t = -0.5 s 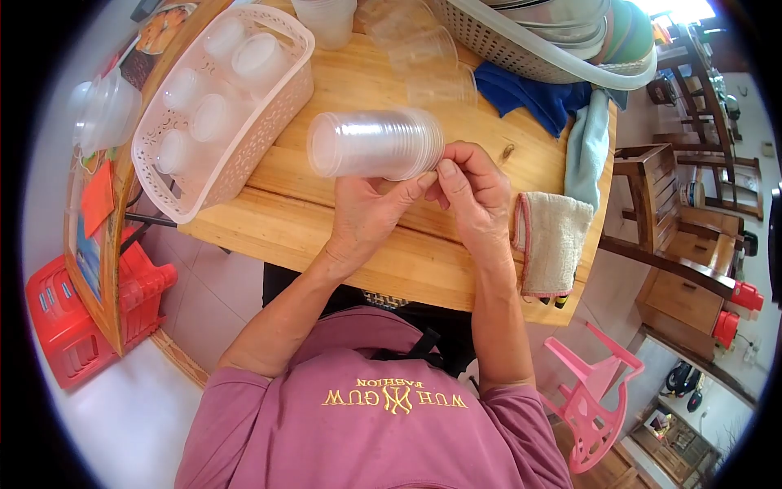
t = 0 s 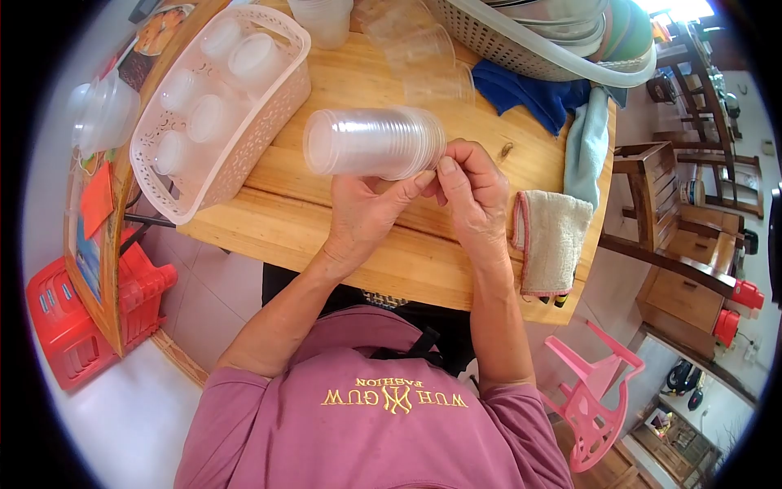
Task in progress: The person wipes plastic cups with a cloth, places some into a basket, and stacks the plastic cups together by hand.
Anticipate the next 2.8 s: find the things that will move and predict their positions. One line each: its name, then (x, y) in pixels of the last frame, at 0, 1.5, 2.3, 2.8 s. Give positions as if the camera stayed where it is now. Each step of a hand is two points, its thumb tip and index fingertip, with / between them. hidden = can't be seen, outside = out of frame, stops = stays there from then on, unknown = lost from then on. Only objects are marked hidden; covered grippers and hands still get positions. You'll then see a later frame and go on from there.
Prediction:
stack of clear plastic cups: (373, 142) (362, 141) (377, 145) (414, 131)
single clear plastic cup: hidden (449, 135) (443, 113) (443, 113)
left hand: (429, 177)/(416, 144) (422, 172)/(403, 135) (433, 178)/(419, 141) (393, 154)/(392, 125)
right hand: (440, 162)/(434, 162) (477, 147)/(472, 150) (442, 155)/(431, 147) (474, 153)/(457, 148)

